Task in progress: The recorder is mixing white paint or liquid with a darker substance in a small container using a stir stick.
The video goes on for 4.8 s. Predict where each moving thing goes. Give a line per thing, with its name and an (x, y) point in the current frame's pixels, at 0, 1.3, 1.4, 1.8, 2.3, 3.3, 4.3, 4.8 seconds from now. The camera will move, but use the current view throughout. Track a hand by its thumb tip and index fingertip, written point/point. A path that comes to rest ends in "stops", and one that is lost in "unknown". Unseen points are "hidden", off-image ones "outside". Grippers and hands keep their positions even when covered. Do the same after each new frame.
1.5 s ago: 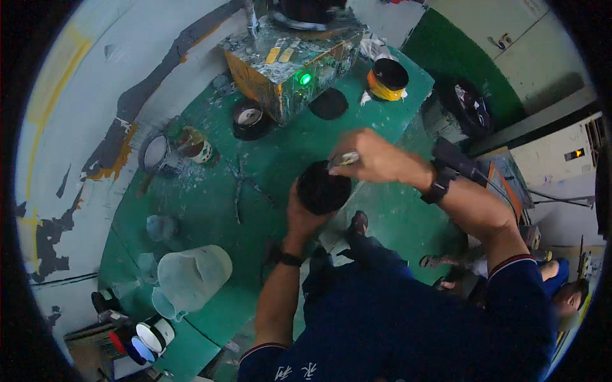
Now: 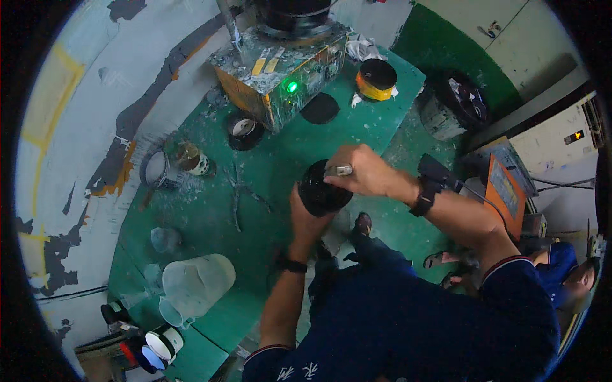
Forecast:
small black container: (323, 189) (312, 188) (304, 188) (306, 185) (302, 191) (317, 186) (320, 186) (325, 184)
metal stirring spatula: (336, 172) (350, 157) (331, 158) (344, 158) (308, 168) (353, 164) (350, 157) (361, 169)
left hand: (339, 210)/(297, 179) (328, 209)/(295, 179) (322, 206)/(287, 179) (321, 206)/(286, 181) (322, 206)/(287, 175) (331, 209)/(294, 180) (334, 209)/(297, 178) (341, 209)/(311, 175)
right hand: (331, 179)/(331, 167) (343, 161)/(348, 160) (324, 164)/(330, 153) (336, 168)/(347, 164) (309, 173)/(319, 164) (343, 169)/(351, 167) (343, 163)/(349, 159) (352, 171)/(357, 176)

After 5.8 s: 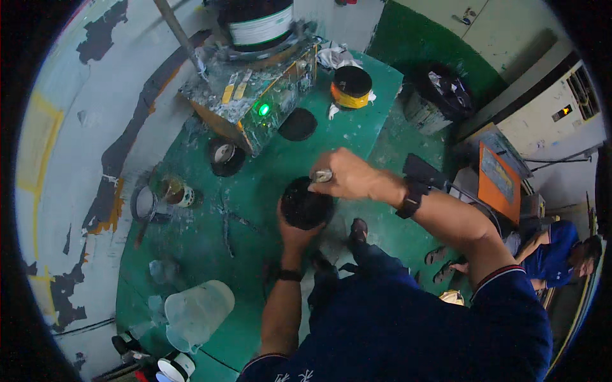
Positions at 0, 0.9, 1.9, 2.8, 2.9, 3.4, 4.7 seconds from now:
metal stirring spatula: (319, 179) (323, 209) (350, 174) (304, 176) (307, 176) (333, 170) (341, 186)
left hand: (325, 222)/(285, 196) (327, 221)/(288, 194) (326, 222)/(287, 193) (321, 217)/(288, 192) (321, 219)/(288, 193) (320, 223)/(283, 197) (327, 224)/(300, 193)
right hand: (311, 189)/(317, 176) (316, 221)/(310, 209) (342, 174)/(346, 177) (311, 180)/(319, 169) (308, 184)/(316, 172) (318, 181)/(324, 179) (337, 200)/(338, 190)

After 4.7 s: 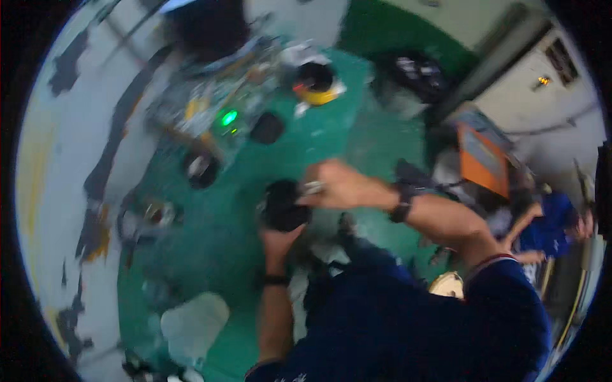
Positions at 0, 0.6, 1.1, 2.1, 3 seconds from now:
small black container: (285, 205) (270, 208) (273, 197) (286, 207) (290, 203)
metal stirring spatula: (309, 189) (280, 215) (273, 217) (303, 176) (311, 190)
left hand: (306, 227)/(274, 200) (289, 222)/(271, 208) (299, 222)/(272, 203) (305, 226)/(264, 204) (311, 221)/(267, 198)
right hand: (306, 203)/(307, 193) (283, 227)/(285, 214) (276, 225)/(270, 217) (297, 186)/(300, 175) (308, 198)/(303, 188)

